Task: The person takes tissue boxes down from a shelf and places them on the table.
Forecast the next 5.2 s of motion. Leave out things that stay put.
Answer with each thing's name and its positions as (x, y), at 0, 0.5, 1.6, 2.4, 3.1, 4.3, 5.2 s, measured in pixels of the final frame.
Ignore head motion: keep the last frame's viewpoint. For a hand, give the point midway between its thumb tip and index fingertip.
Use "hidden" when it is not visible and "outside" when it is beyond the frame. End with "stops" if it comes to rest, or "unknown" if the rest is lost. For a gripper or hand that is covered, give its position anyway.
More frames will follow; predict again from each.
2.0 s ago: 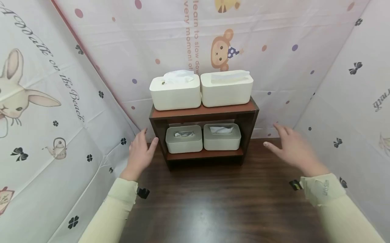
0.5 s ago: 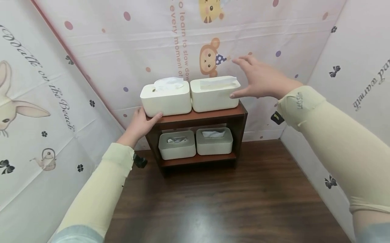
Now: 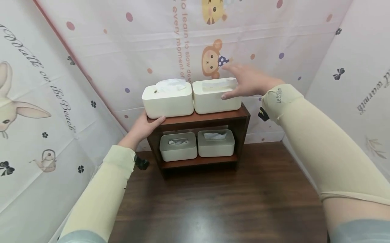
white tissue box: (217, 96) (217, 96) (220, 96) (222, 97) (223, 98) (246, 88) (276, 90)
right hand: (223, 80) (220, 82) (226, 88) (228, 90) (229, 91) (255, 81) (289, 83)

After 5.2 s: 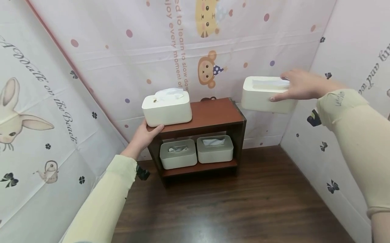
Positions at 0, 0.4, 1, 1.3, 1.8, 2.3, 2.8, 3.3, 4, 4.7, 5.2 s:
white tissue box: (268, 95) (276, 101) (276, 112) (276, 117) (276, 120) (276, 126) (275, 131) (274, 139) (272, 146) (272, 153) (270, 158)
right hand: (279, 88) (288, 94) (284, 108) (283, 111) (284, 116) (285, 125) (285, 127) (282, 137) (279, 144) (279, 151) (278, 158)

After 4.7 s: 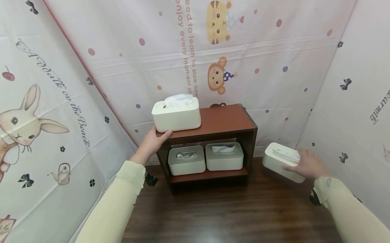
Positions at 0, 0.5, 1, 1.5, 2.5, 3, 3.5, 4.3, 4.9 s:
white tissue box: (285, 162) (286, 165) (287, 167) (288, 171) (287, 172) (276, 179) stops
right hand: (293, 160) (291, 167) (292, 169) (292, 175) (293, 174) (293, 157) (288, 121) (253, 107) (234, 111)

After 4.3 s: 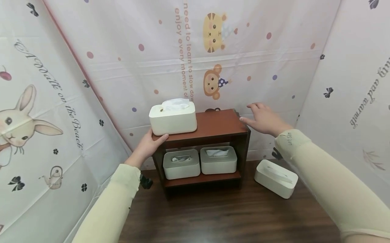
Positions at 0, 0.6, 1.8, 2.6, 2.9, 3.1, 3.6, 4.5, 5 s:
left hand: (162, 129) (161, 128) (161, 129) (154, 119) (156, 112) (158, 110) (169, 105) (175, 108) (174, 112)
right hand: (246, 112) (228, 115) (223, 119) stops

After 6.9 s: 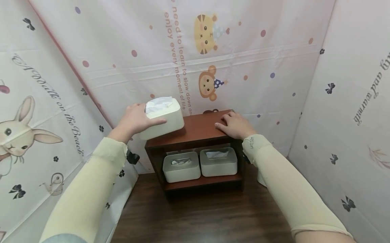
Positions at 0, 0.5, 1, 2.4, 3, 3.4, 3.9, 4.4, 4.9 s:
white tissue box: (158, 119) (142, 121) (129, 124) (111, 141) (116, 158) (121, 170) (125, 181) (131, 190) (133, 195)
left hand: (158, 112) (141, 115) (126, 118) (108, 136) (112, 154) (114, 165) (117, 178) (124, 186) (127, 192)

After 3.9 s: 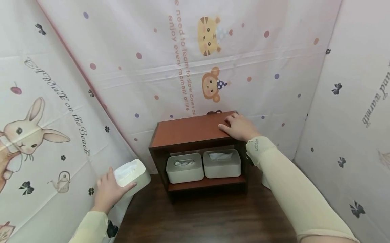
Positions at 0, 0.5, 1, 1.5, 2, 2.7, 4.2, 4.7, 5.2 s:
white tissue box: (129, 181) (135, 189) (137, 194) (137, 200) (138, 202) (140, 204) stops
left hand: (121, 178) (128, 186) (131, 191) (132, 200) (132, 201) (134, 203) (135, 201) (129, 179) (133, 161)

